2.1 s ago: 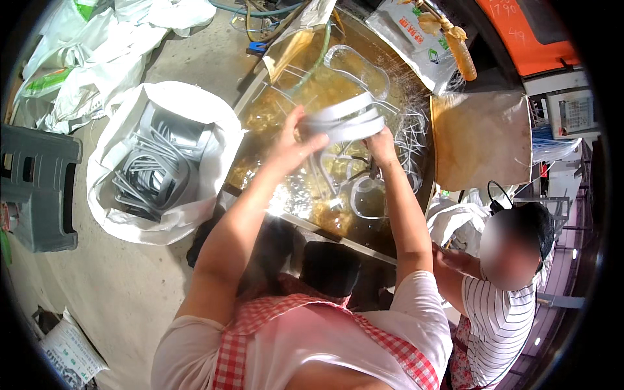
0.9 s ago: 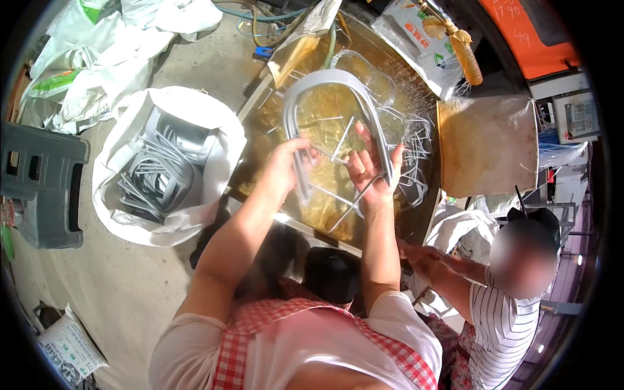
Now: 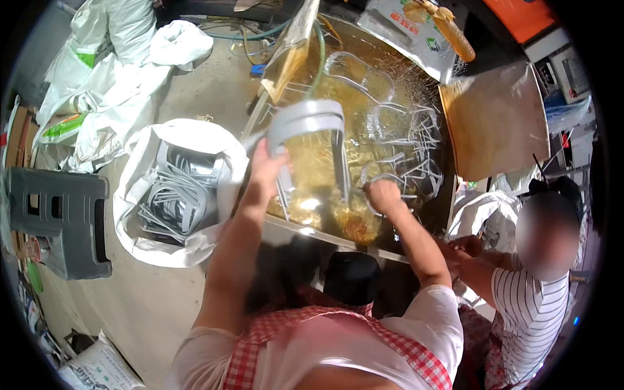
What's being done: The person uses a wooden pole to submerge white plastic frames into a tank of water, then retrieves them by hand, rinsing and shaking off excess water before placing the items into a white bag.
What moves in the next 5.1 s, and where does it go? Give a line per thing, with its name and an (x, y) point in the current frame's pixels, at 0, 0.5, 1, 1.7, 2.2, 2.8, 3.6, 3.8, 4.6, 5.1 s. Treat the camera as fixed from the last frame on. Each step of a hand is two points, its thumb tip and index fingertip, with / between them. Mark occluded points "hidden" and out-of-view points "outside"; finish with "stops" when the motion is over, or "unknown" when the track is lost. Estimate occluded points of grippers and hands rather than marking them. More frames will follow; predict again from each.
bunch of gray U-shaped plastic frames: (308, 135) (309, 182) (304, 196) (310, 207) (305, 223) (305, 210) (320, 184) stops
bunch of thin gray plastic sprues: (380, 187) (356, 118) (329, 128) (323, 130) (306, 112) (322, 120) (396, 175) (435, 173) (364, 151) (300, 117)
left hand: (289, 154)/(282, 139) (316, 203)/(320, 200) (309, 222)/(314, 215) (310, 228)/(312, 227) (307, 243)/(305, 239) (307, 233)/(310, 223) (354, 200)/(349, 188) (355, 212)/(351, 197) (345, 195)/(339, 180) (305, 195)/(302, 181)
right hand: (370, 193)/(372, 192) (356, 124)/(358, 122) (322, 123)/(321, 127) (321, 128)/(319, 135) (310, 104)/(307, 106) (330, 106)/(330, 108) (407, 160)/(404, 160) (439, 162)/(439, 165) (370, 138)/(365, 139) (306, 108)/(303, 109)

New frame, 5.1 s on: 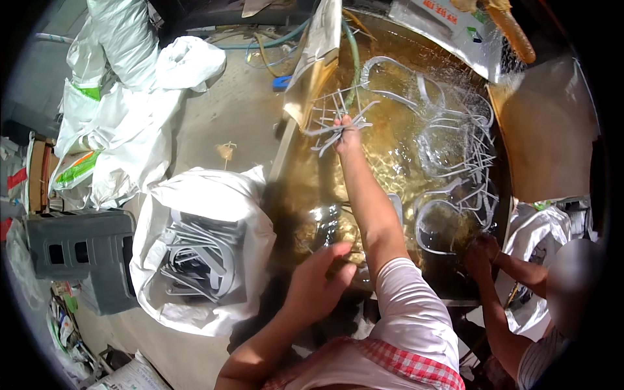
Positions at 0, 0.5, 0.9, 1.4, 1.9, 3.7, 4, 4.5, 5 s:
bunch of thin gray plastic sprues: (339, 125) (346, 124) (403, 155) (457, 189) (460, 195) hidden hidden hidden hidden
bunch of gray U-shaped plastic frames: (439, 224) (439, 224) (439, 224) (439, 224) (439, 224) (439, 224) (440, 220) (435, 228) (432, 253)
left hand: (350, 269)/(346, 247) (370, 284)/(368, 258) (379, 264)/(378, 241) (395, 256)/(392, 229) (400, 250)/(399, 225) (395, 276)/(399, 256) (389, 284)/(397, 265) (388, 286)/(395, 265) (408, 276)/(406, 262)
right hand: (346, 113)/(343, 114) (358, 115)/(351, 113) (415, 144)/(406, 145) (466, 174)/(459, 175) (474, 180)/(464, 178) (424, 262)/(433, 240) (409, 239)/(423, 219) (428, 261)/(424, 244) (442, 272)/(447, 259)

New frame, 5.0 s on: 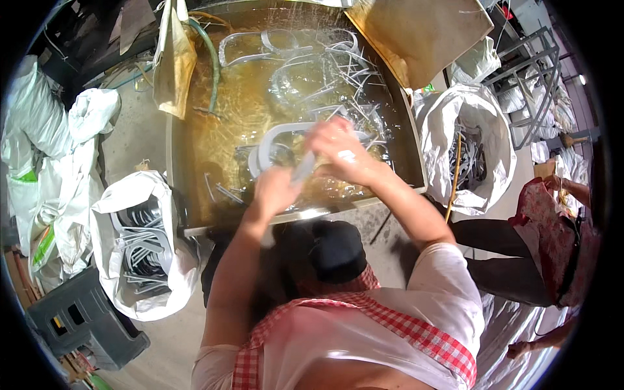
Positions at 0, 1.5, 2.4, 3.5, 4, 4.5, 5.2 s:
bunch of gray U-shaped plastic frames: (288, 148) (278, 100) (235, 156) (222, 167) (208, 168) (208, 150) (202, 152)
left hand: (298, 184)/(292, 174) (267, 137)/(267, 135) (219, 152)/(234, 138) (197, 155)/(213, 139) (215, 170)/(225, 143) (201, 226)/(221, 185) (234, 186)/(238, 159)
right hand: (318, 163)/(313, 148) (312, 134)/(302, 117) (295, 150)/(287, 150) (296, 141)/(285, 138) (285, 157)/(270, 152) (267, 132)/(261, 145) (352, 48)/(344, 46)

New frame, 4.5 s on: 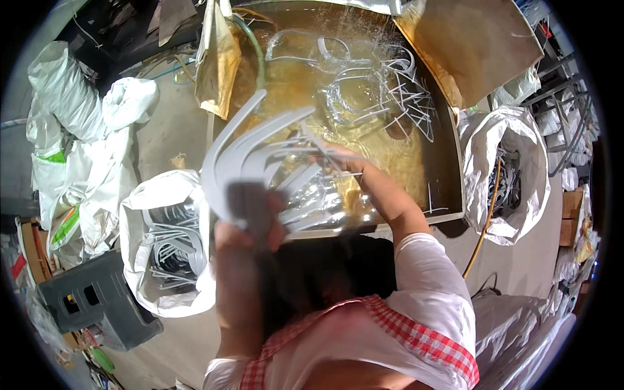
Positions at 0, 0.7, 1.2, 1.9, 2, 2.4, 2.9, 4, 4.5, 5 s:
bunch of gray U-shaped plastic frames: (261, 171) (252, 165) (292, 172) (265, 162) (285, 162) (306, 192) (305, 104) (249, 116) (262, 109) (300, 114)
bunch of thin gray plastic sprues: hidden hidden hidden hidden hidden hidden hidden (344, 186) (388, 166) hidden
left hand: (243, 244)/(267, 202) (281, 204)/(286, 174) (311, 167)/(307, 155) (302, 181)/(301, 152) (322, 206)/(328, 173) (274, 199)/(334, 188) (274, 175)/(254, 134) (263, 162)/(255, 147) (248, 164)/(241, 153) (296, 165)/(274, 148)
right hand: (312, 141)/(305, 153) (406, 64)/(399, 60) (323, 205)/(313, 168) (328, 143)/(323, 108) (314, 138)/(304, 103) (301, 152)/(288, 137) (337, 100)/(338, 94) (376, 161)/(313, 132) (385, 180)/(378, 168) (494, 170)/(514, 148)

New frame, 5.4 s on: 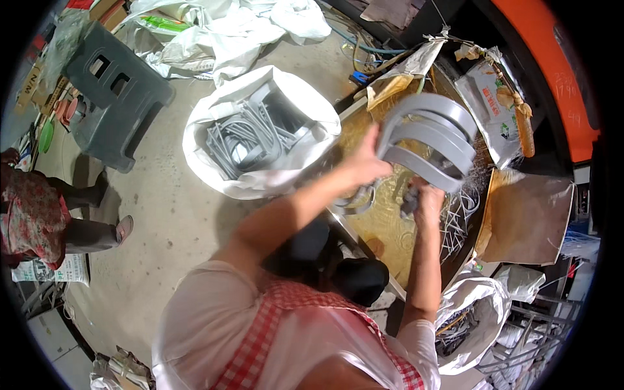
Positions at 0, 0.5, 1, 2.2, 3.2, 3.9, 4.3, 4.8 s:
bunch of gray U-shaped plastic frames: (356, 198) (356, 198) (356, 198) (356, 198) (338, 181) (399, 184) (416, 203) (423, 153)
bunch of gray U-shaped plastic frames: (429, 141) (251, 80) (291, 117) (280, 115) hidden (282, 100) stops
left hand: (389, 170)/(384, 123) (216, 88)/(215, 70) (305, 97)/(304, 94) (297, 100)/(298, 96) (388, 204)/(392, 198) (349, 156)/(368, 133) (390, 179)/(401, 170) (394, 165)/(389, 152)
right hand: (419, 178)/(422, 173) (323, 120)/(344, 109) (323, 92)/(325, 98) (330, 116)/(357, 102) (352, 188)/(346, 183) (424, 184)/(417, 178) (454, 186)/(426, 185) (426, 174)/(438, 159)

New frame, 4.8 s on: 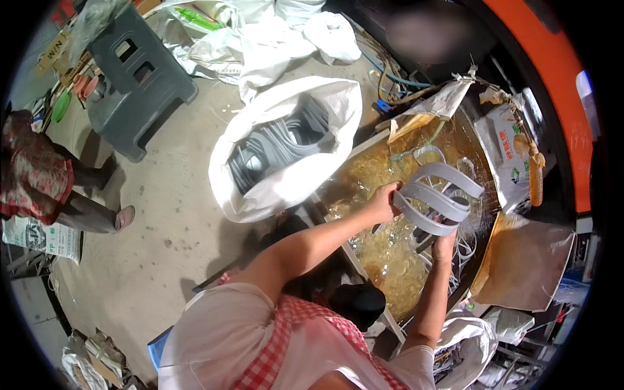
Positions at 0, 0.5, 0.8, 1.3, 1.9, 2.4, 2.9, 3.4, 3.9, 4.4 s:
bunch of gray U-shaped plastic frames: (437, 197) (509, 164) (459, 141) (272, 127) (259, 172) (264, 177) stops
white woven sack: (285, 148) (285, 148) (290, 144) (290, 142) (296, 160) (302, 171) stops
bunch of gray U-shaped plastic frames: (430, 243) (430, 243) (430, 243) (430, 243) (430, 243) (430, 243) (414, 252) (387, 246) (372, 235) (390, 233)
left hand: (407, 204)/(404, 191) (474, 157)/(472, 111) (315, 93)/(298, 68) (216, 132)/(222, 132) (225, 154)/(211, 137) (360, 145)/(374, 129) (380, 283)/(387, 269) (366, 276)/(386, 261) (362, 254)/(364, 245) (394, 255)/(387, 252)
right hand: (436, 216)/(449, 202) (474, 181)/(480, 169) (437, 173)/(442, 168) (298, 146)/(306, 130) (267, 165)/(276, 143) (384, 246)/(389, 240) (391, 286)/(404, 274) (388, 270)/(388, 266) (419, 269)/(424, 272) (426, 257)/(419, 258)

